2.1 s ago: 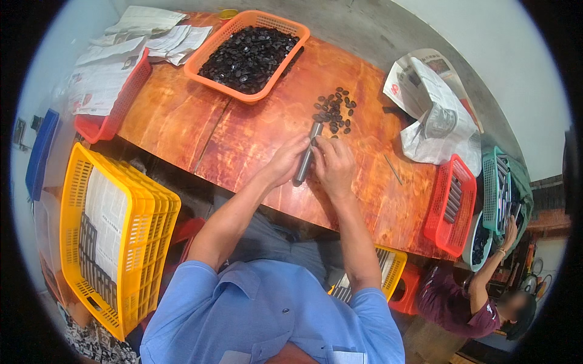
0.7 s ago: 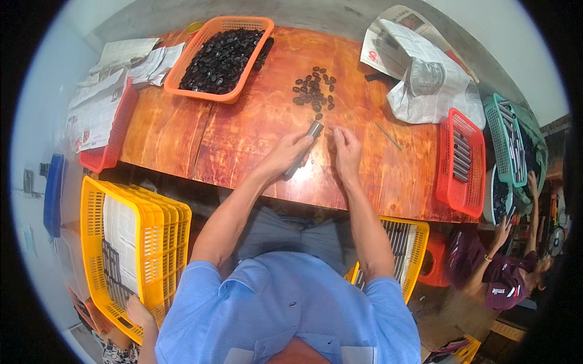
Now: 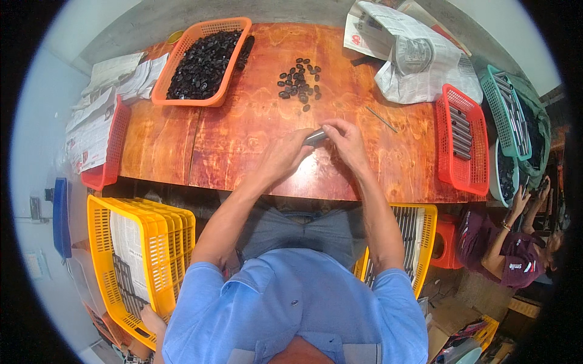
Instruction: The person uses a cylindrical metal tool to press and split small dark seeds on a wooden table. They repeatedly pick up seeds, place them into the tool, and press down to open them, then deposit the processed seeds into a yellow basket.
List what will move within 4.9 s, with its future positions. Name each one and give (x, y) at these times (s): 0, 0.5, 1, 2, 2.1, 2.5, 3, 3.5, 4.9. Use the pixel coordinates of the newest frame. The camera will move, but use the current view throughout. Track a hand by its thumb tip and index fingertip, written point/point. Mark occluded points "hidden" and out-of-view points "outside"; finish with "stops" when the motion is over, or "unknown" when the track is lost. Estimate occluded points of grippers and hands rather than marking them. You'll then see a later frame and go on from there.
grey metal tube: (299, 144) (299, 147) (299, 153) (304, 158) (305, 159) (306, 158) (295, 158) (251, 173) (137, 279)
left hand: (310, 149)/(311, 131) (308, 153)/(316, 138) (311, 159)/(315, 144) (310, 165)/(311, 149) (311, 166)/(312, 150) (311, 166)/(312, 150) (301, 155)/(300, 148) (252, 171)/(258, 161) (140, 279)/(134, 275)
right hand: (325, 127)/(320, 126) (330, 141)/(325, 136) (332, 153)/(330, 145) (314, 123)/(322, 122) (315, 125)/(322, 123) (317, 120)/(326, 121) (343, 108)/(336, 114) (343, 101)/(342, 107) (347, 102)/(351, 112)

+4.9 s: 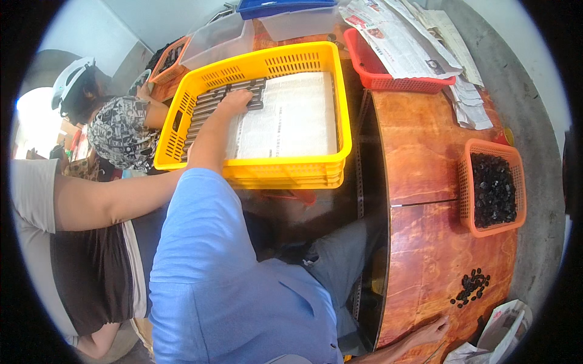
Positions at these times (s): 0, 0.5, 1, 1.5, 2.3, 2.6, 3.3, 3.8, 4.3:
grey metal tube: outside outside outside outside outside outside (450, 317) (463, 286) (462, 286)
left hand: (243, 110)/(246, 102) (236, 107)/(239, 101) (330, 31)/(321, 30) (470, 213)/(454, 209) (451, 264)/(436, 263) (450, 265)/(435, 266) (451, 315)/(455, 312) (473, 278)/(474, 281) (469, 280)/(474, 283)
right hand: (449, 316)/(440, 319) (445, 317)/(441, 317) (440, 310)/(433, 312) (441, 309)/(441, 307) outside outside (439, 315)/(443, 319) (446, 312)/(449, 312) (453, 303)/(457, 302)

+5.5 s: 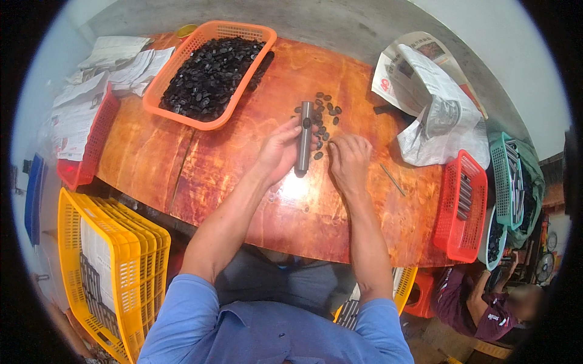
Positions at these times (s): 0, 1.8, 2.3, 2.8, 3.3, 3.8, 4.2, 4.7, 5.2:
grey metal tube: (304, 137) (319, 157) (313, 167) (313, 170) (315, 168) (302, 185) (307, 185) (307, 193) (308, 193)
left hand: (299, 126)/(309, 116) (320, 144)/(331, 133) (320, 143)/(327, 155) (323, 148)/(325, 167) (321, 157)/(329, 161) (311, 190)/(316, 175) (313, 193)/(321, 180) (317, 202)/(323, 187) (318, 201)/(322, 188)
right hand: (332, 145)/(334, 141) (329, 154)/(335, 144) (333, 149)/(342, 137) (333, 148)/(333, 141) (337, 146)/(336, 134) (332, 177)/(327, 169) (338, 190)/(336, 179) (337, 199)/(339, 189) (328, 161)/(334, 159)

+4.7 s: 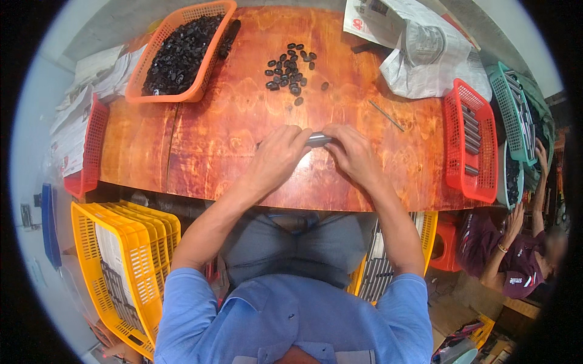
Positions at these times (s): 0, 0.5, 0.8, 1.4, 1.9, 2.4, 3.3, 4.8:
grey metal tube: (294, 142) (296, 143) (299, 145) (297, 142) (236, 124) (88, 248) (130, 291) (130, 292)
left hand: (307, 150)/(310, 133) (309, 150)/(310, 135) (308, 153)/(310, 134) (310, 149)/(309, 132) (245, 125)/(244, 117) (93, 244)/(85, 242) (132, 291)/(125, 286) (128, 273)/(119, 279)
right hand: (328, 144)/(328, 133) (313, 108)/(320, 106) (316, 109)/(321, 107) (324, 104)/(328, 106) (343, 87)/(341, 91) (343, 88)/(345, 92) (346, 93)/(352, 94) (349, 93)/(354, 95)

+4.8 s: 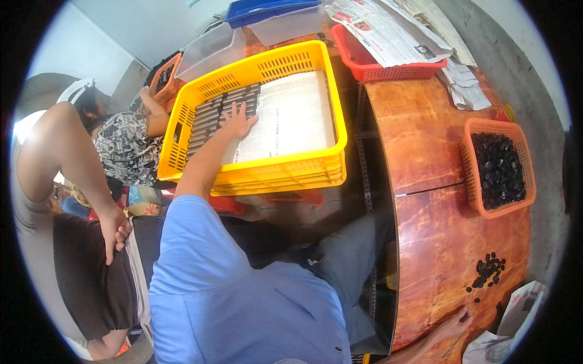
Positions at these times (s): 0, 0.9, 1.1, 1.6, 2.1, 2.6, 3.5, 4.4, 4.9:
grey metal tube: hidden hidden hidden outside outside outside hidden (472, 277) (474, 273)
left hand: (258, 117)/(243, 103) (253, 98)/(240, 92) (243, 84)/(233, 78) (432, 95)/(461, 82) (453, 267)/(473, 254) (466, 252)/(478, 239) (471, 254)/(477, 243) (470, 273)/(473, 270) (472, 269)/(475, 269)
right hand: (467, 307)/(465, 309) (463, 310)/(462, 311) (461, 303)/(460, 306) (454, 297)/(456, 298) (433, 358)/(438, 356) outside unknown

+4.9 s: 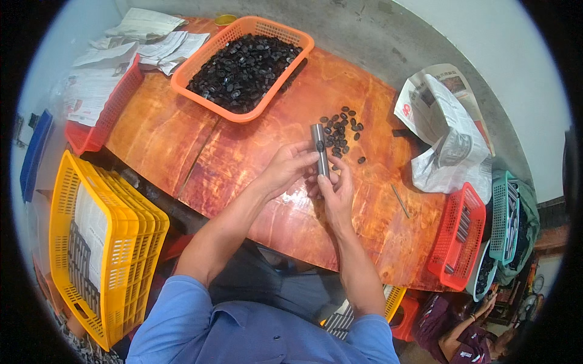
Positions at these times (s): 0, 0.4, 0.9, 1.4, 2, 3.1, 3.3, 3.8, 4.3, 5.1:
thin metal rod: (400, 200) (400, 200) (400, 200) (400, 200) (400, 200) (400, 200) (400, 200) (402, 200) (403, 172) (353, 164)
left hand: (316, 155)/(324, 148) (311, 147)/(321, 140) (312, 146)/(320, 140) (310, 146)/(321, 139) (308, 143)/(321, 138) (306, 139)/(317, 139) (307, 141)/(320, 140) (308, 138)/(320, 135) (315, 148)/(328, 145) (317, 149)/(333, 147)
right hand: (320, 175)/(327, 157) (319, 179)/(326, 160) (315, 182)/(324, 161) (312, 183)/(324, 160) (314, 184)/(326, 160) (333, 174)/(334, 175) (337, 171)/(338, 171) (407, 199)/(411, 195) (398, 177)/(398, 165) (353, 163)/(349, 156)

